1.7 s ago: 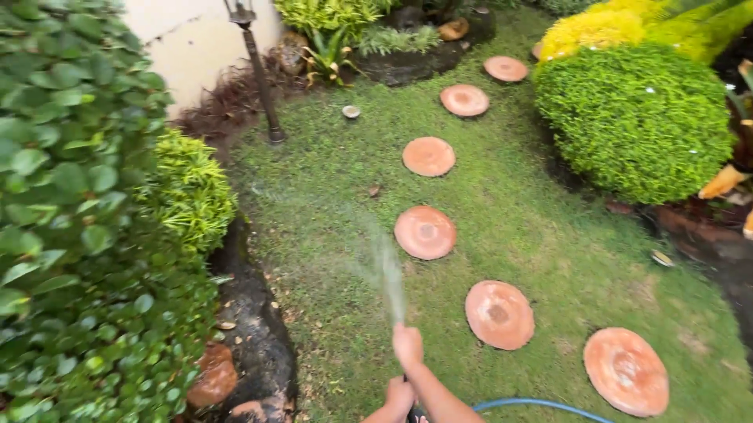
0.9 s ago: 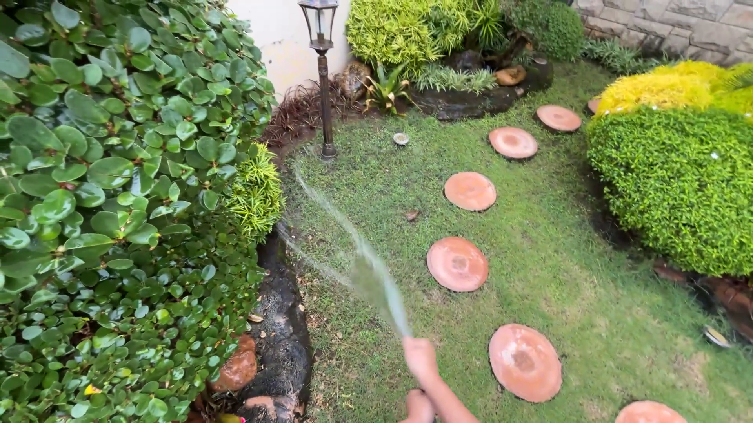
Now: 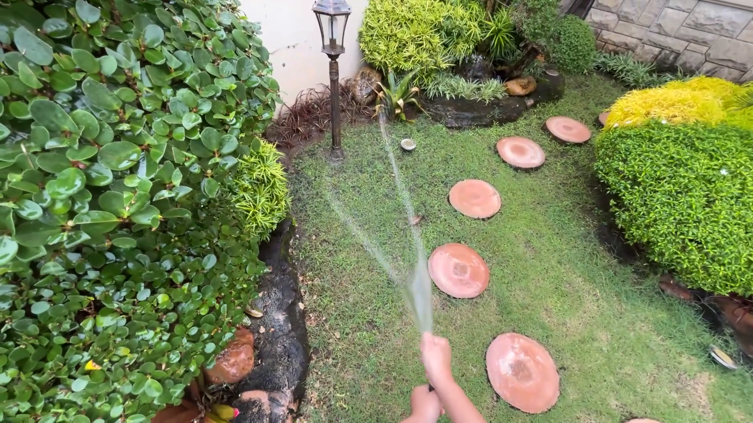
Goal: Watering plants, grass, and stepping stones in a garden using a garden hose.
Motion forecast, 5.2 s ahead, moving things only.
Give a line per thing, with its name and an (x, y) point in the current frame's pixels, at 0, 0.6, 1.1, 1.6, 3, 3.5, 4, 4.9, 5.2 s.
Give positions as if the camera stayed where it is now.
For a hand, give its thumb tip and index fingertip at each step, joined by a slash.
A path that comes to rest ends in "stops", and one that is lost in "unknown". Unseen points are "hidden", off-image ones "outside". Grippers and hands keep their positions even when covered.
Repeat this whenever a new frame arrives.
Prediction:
blue garden hose with black end: (432, 389) (439, 394) (443, 402) (455, 407) (481, 414) (487, 416) (494, 414) (512, 418) (518, 422)
left hand: (439, 386)/(444, 399) (447, 400)/(450, 410) (454, 411)/(453, 415) (468, 419)/outside outside outside outside outside outside
right hand: (426, 333)/(423, 352) (434, 339)/(428, 357) (431, 357)/(430, 369) (457, 364)/(456, 371) (499, 366)/(490, 378) (504, 369)/(494, 380) (528, 371)/(516, 381) (549, 366)/(528, 379) (563, 372)/(542, 383)

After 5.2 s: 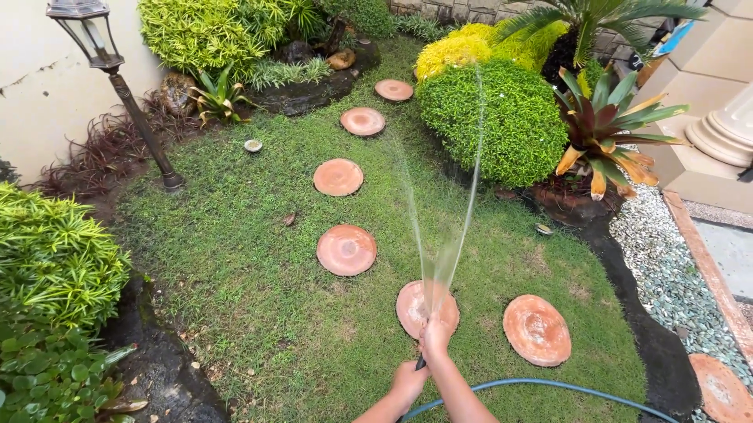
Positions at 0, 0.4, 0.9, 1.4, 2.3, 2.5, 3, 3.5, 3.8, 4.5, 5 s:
blue garden hose with black end: (420, 363) (430, 358) (444, 357) (452, 353) (447, 354) (445, 355) (438, 355) (431, 355) (428, 352) (423, 355) (417, 355)
left hand: (431, 366)/(423, 376) (439, 359)/(432, 370) (455, 359)/(447, 371) (464, 356)/(455, 366) (459, 356)/(451, 368) (457, 356)/(449, 368) (450, 356)/(440, 366) (441, 355)/(434, 367) (438, 356)/(430, 365) (433, 358)/(430, 365) (430, 356)/(424, 364)
right hand: (437, 303)/(426, 321) (443, 304)/(434, 314) (461, 310)/(455, 319) (472, 305)/(464, 315) (462, 306)/(455, 317) (459, 306)/(453, 317) (449, 306)/(444, 316) (439, 305)/(433, 316) (437, 305)/(432, 314) (426, 301)/(422, 318) (416, 301)/(411, 318)

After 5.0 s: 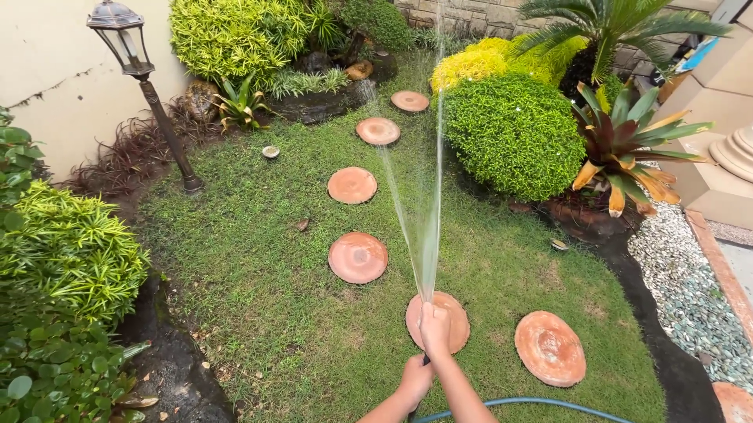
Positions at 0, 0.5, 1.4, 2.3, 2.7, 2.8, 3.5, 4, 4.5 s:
blue garden hose with black end: (426, 360) (422, 360) (416, 358) (418, 354) (432, 356) (436, 357) (448, 363) (457, 371) (463, 393)
left hand: (439, 362)/(433, 370) (434, 361)/(430, 369) (427, 359)/(425, 368) (430, 356)/(424, 364) (445, 358)/(438, 368) (448, 360)/(440, 370) (459, 366)/(453, 375) (471, 376)/(458, 385) (477, 404)/(463, 407)
right hand: (427, 306)/(421, 322) (422, 304)/(418, 322) (409, 305)/(408, 323) (416, 301)/(413, 320) (434, 302)/(428, 321) (438, 304)/(431, 323) (453, 311)/(447, 325) (466, 319)/(459, 335) (478, 345)/(471, 355)

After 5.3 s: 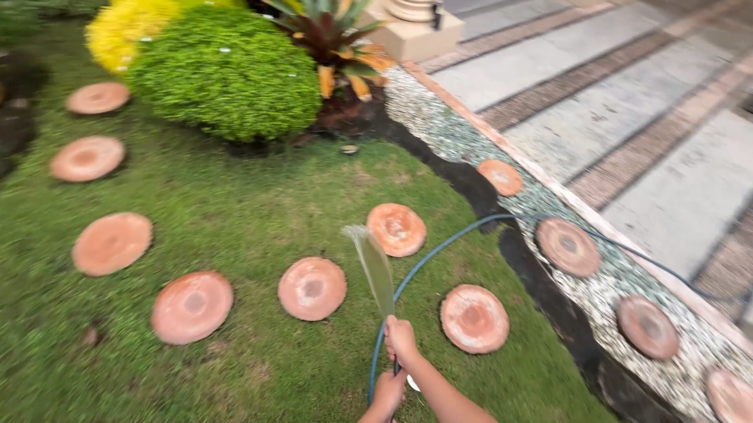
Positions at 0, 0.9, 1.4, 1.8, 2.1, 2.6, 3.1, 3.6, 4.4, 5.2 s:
blue garden hose with black end: (397, 368) (462, 372) (455, 353) (449, 337) (438, 335) (419, 329) (401, 334) (384, 347) (370, 376) (360, 397)
right hand: (389, 320)/(390, 334) (473, 338)/(466, 347) unknown

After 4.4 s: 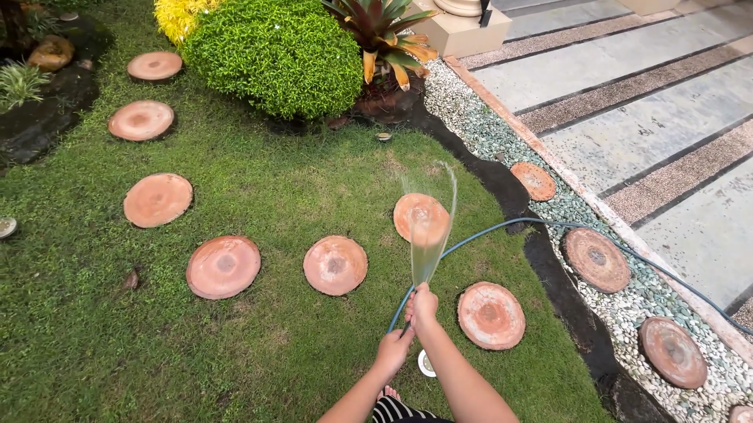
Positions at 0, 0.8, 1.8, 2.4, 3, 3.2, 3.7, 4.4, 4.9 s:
blue garden hose with black end: (406, 330) (396, 347) (395, 347) (416, 334) (426, 342) (425, 375) (417, 348) (508, 316) (528, 340)
left hand: (413, 327)/(409, 345) (405, 342)/(401, 362) (403, 344)/(404, 363) (424, 330)/(428, 350) (435, 347)/(438, 360) (431, 379)/(432, 391) (433, 362)/(427, 380) (532, 337)/(535, 355) (557, 363)/(554, 379)
right hand: (418, 288)/(414, 296) (398, 300)/(397, 310) (398, 302)/(395, 313) (407, 288)/(407, 303) (419, 296)/(418, 311) (418, 328)/(416, 338) (397, 289)/(402, 300) (473, 267)/(479, 273) (491, 283)/(498, 292)

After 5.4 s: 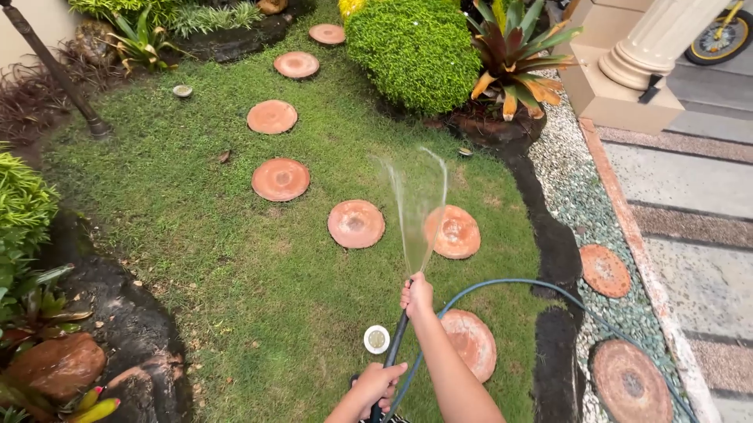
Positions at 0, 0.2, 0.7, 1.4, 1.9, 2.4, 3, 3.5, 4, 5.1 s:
blue garden hose with black end: (397, 338) (402, 368) outside outside outside outside outside outside outside outside
left hand: (406, 364)/(393, 381) (412, 397)/(398, 416) outside outside outside outside outside outside outside outside
right hand: (411, 278)/(409, 284) (422, 303)/(420, 311) (466, 359)/(466, 369) (509, 376)/(509, 387) (528, 397)/(530, 402) (527, 402)/(529, 407) outside (515, 391)/(516, 397) (510, 377)/(508, 388) (526, 368)/(524, 380)

